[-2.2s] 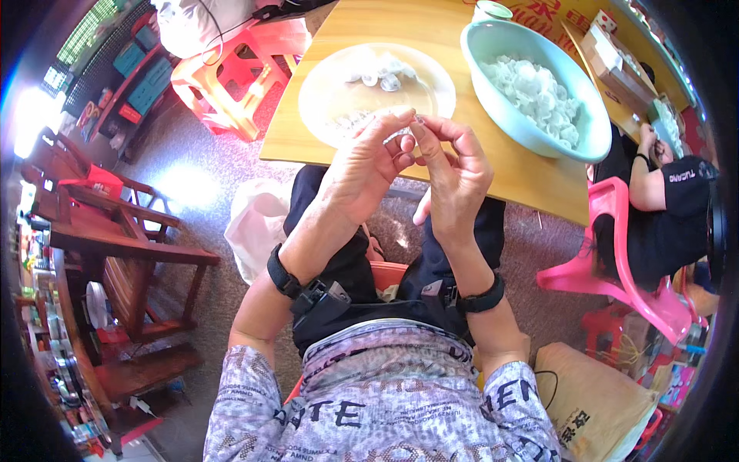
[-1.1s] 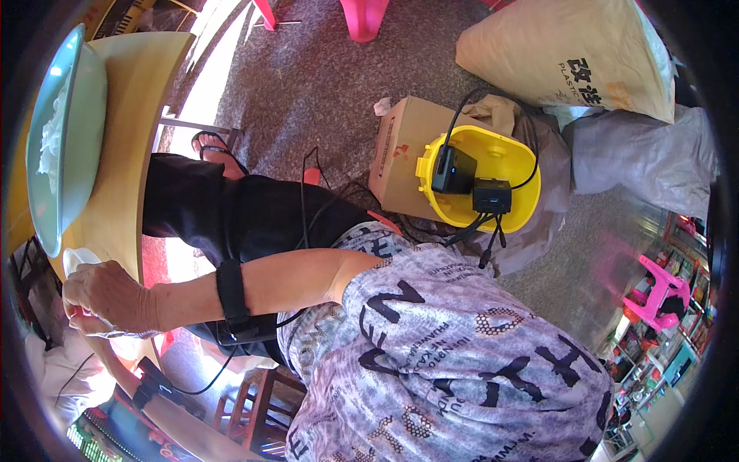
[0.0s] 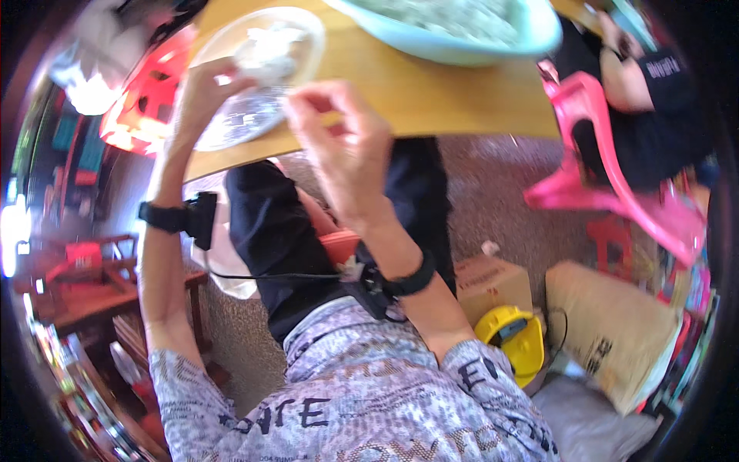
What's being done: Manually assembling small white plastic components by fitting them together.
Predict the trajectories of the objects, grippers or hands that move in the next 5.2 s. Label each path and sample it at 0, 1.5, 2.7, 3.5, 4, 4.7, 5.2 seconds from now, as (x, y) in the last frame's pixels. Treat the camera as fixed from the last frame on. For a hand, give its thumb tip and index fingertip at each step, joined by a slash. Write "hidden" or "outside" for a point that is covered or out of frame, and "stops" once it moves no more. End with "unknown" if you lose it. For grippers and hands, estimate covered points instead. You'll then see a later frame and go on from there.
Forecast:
white plastic cap: (246, 74) (269, 198) (278, 203) (286, 210) stops
small clear plastic insert: hidden (270, 192) (288, 203) hidden hidden hidden hidden
left hand: (249, 81)/(238, 77) (249, 204)/(260, 179) (269, 215)/(274, 182) (276, 218)/(287, 188) stops
right hand: (295, 105)/(299, 101) (279, 199)/(278, 188) (297, 205)/(296, 196) (301, 206)/(294, 199) (296, 214)/(289, 205) stops

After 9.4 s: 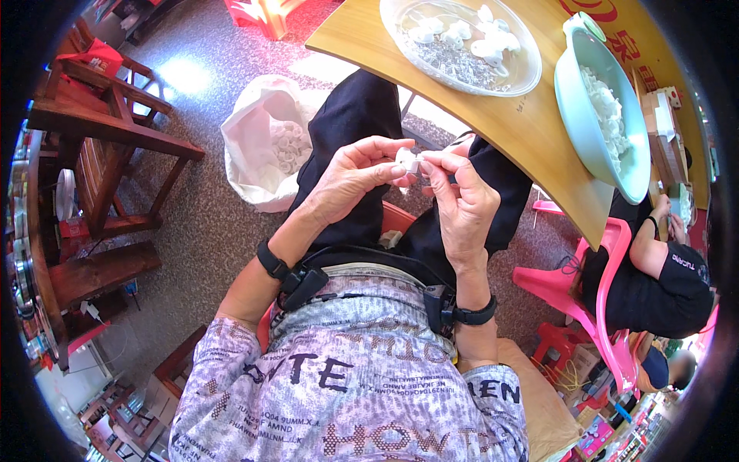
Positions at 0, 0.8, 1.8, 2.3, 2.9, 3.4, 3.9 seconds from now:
white plastic cap: (406, 162) (412, 164) (602, 98) hidden hidden hidden hidden
white plastic cap: hidden hidden hidden (421, 30) (435, 33) (447, 67) (459, 56)
small clear plastic insert: hidden hidden hidden hidden hidden (459, 60) (482, 59)
left hand: (397, 165)/(408, 143) (407, 173)/(413, 147) (447, 75)/(450, 36) (422, 34)/(420, 19) (437, 40)/(433, 26) (446, 77)/(441, 43) (464, 68)/(468, 55)
right hand: (428, 169)/(429, 156) (428, 173)/(431, 162) (595, 101)/(593, 98) (589, 68)/(590, 59) (449, 70)/(449, 62) (468, 65)/(472, 61) (494, 68)/(487, 69)

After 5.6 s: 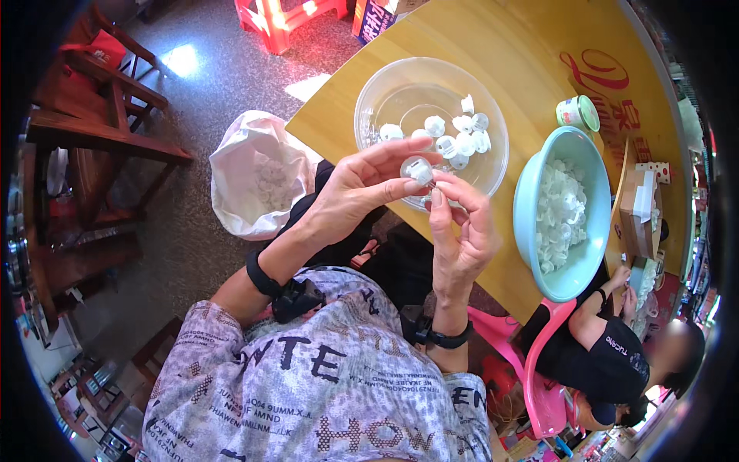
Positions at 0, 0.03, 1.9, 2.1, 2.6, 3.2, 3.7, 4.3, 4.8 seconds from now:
white plastic cap: (417, 171) (417, 170) (413, 175) (415, 182) (547, 190) hidden hidden hidden hidden
white plastic cap: (390, 134) (390, 134) (390, 134) (390, 134) (390, 134) (395, 136) (414, 135) (406, 172) (424, 178)
small clear plastic insert: hidden hidden hidden hidden hidden hidden (443, 158) (435, 174) (446, 169)
left hand: (416, 188)/(427, 157) (416, 185)/(428, 154) (408, 187)/(420, 154) (406, 193)/(417, 158) (392, 154)/(399, 113) (391, 143)/(391, 130) (409, 140)/(405, 129) (424, 176)/(426, 168) (426, 191)/(436, 163)
right hand: (436, 195)/(444, 185) (436, 195)/(443, 184) (428, 190)/(434, 180) (429, 196)/(433, 183) (556, 201)/(559, 193) (447, 167)/(448, 162) (448, 167)/(453, 169) (439, 186)/(444, 181) (453, 181)/(457, 174)

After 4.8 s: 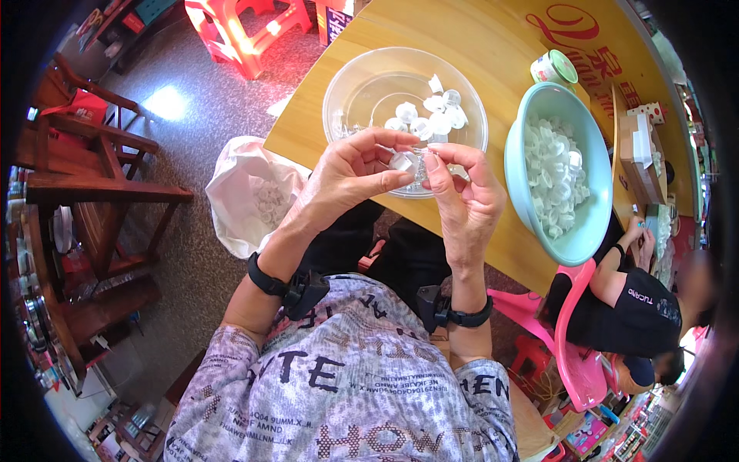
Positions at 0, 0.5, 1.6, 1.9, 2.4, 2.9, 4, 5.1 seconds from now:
white plastic cap: (402, 165) (395, 156) (388, 153) (389, 153) (394, 158) (402, 162) hidden hidden
white plastic cap: (396, 126) (396, 126) (396, 126) (396, 126) (396, 126) (396, 126) (385, 123) (383, 152)
small clear plastic insert: (420, 151) (408, 152) (400, 152) (401, 153) (404, 154) hidden hidden hidden
left hand: (407, 178)/(411, 148) (394, 170)/(390, 130) (391, 171)/(383, 125) (391, 171)/(382, 137) (393, 176)/(391, 140) (390, 178)/(398, 143) (389, 129)/(384, 115) (404, 159)/(407, 148)
right hand: (430, 162)/(433, 154) (417, 162)/(420, 152) (409, 163)/(411, 152) (410, 162)/(413, 152) (411, 164)/(414, 154) (420, 167)/(418, 155) (426, 159)/(429, 149) (418, 150)/(420, 137)

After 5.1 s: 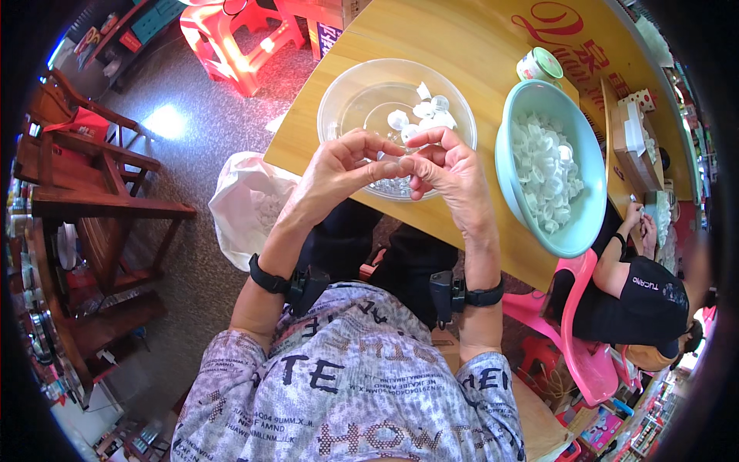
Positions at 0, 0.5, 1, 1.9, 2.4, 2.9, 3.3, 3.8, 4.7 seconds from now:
white plastic cap: (375, 158) (371, 153) (388, 155) (393, 151) (391, 152) (387, 155) (387, 164) (393, 168) (499, 159)
small clear plastic insert: (405, 152) (398, 150) (403, 153) (404, 155) (401, 154) (398, 159) (400, 166) hidden hidden
left hand: (396, 164)/(398, 154) (382, 153)/(384, 148) (391, 170)/(391, 139) (387, 160)/(382, 137) (386, 162)/(384, 135) (385, 169)/(381, 139) (386, 182)/(376, 150) (393, 186)/(387, 157) (404, 151)/(405, 115)
right hand: (408, 155)/(410, 143) (411, 159)/(409, 152) (414, 157)/(410, 152) (412, 162)/(415, 153) (410, 163)/(412, 153) (407, 166)/(410, 156) (409, 168)/(413, 161) (411, 173)/(414, 164) (512, 165)/(512, 158)

